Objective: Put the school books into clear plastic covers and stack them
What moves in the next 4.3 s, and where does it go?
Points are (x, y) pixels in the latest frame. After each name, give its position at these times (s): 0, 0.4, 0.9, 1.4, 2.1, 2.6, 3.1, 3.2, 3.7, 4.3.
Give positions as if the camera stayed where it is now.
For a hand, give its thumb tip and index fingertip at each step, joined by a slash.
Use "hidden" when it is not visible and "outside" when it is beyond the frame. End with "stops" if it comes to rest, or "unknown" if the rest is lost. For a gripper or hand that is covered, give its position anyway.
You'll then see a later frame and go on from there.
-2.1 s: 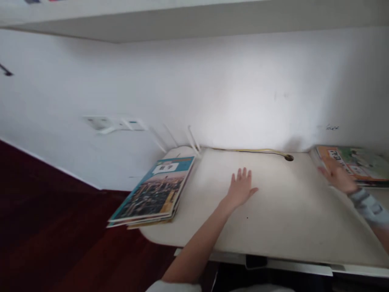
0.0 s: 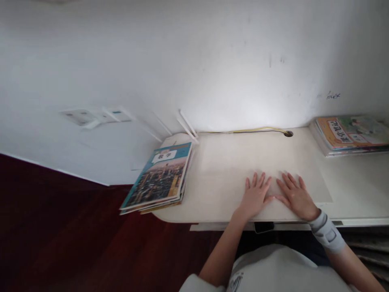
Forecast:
clear plastic book cover: (261, 169) (271, 170) stops
blue math textbook with city photo: (159, 177) (158, 178) (176, 160) (199, 137) (246, 171) (246, 171) (249, 170) (250, 169) (253, 168) (255, 169)
left hand: (272, 194)/(268, 176) (184, 178)/(170, 172) unknown
right hand: (279, 195)/(278, 181) (282, 197)/(280, 183) (280, 198)/(279, 185) (280, 197)/(278, 185) (278, 197)/(275, 185) (278, 197)/(275, 185) (278, 197)/(275, 185) (281, 194)/(279, 182) (299, 185)/(304, 175) (305, 183)/(303, 175)

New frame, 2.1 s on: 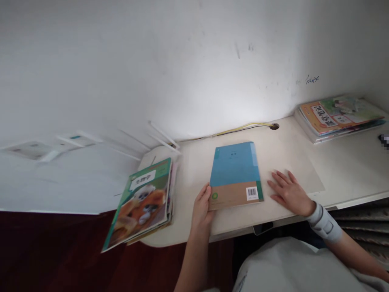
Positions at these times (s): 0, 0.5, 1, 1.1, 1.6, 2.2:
left hand: (213, 186)/(214, 183) (212, 187)/(212, 183) (240, 195)/(228, 171) (255, 198)/(250, 170) (258, 192)/(243, 168) (285, 181)/(289, 169)
right hand: (272, 194)/(268, 183) (272, 195)/(268, 183) (273, 195)/(268, 183) (275, 191)/(271, 180) (292, 178)/(295, 166) (297, 175)/(294, 166)

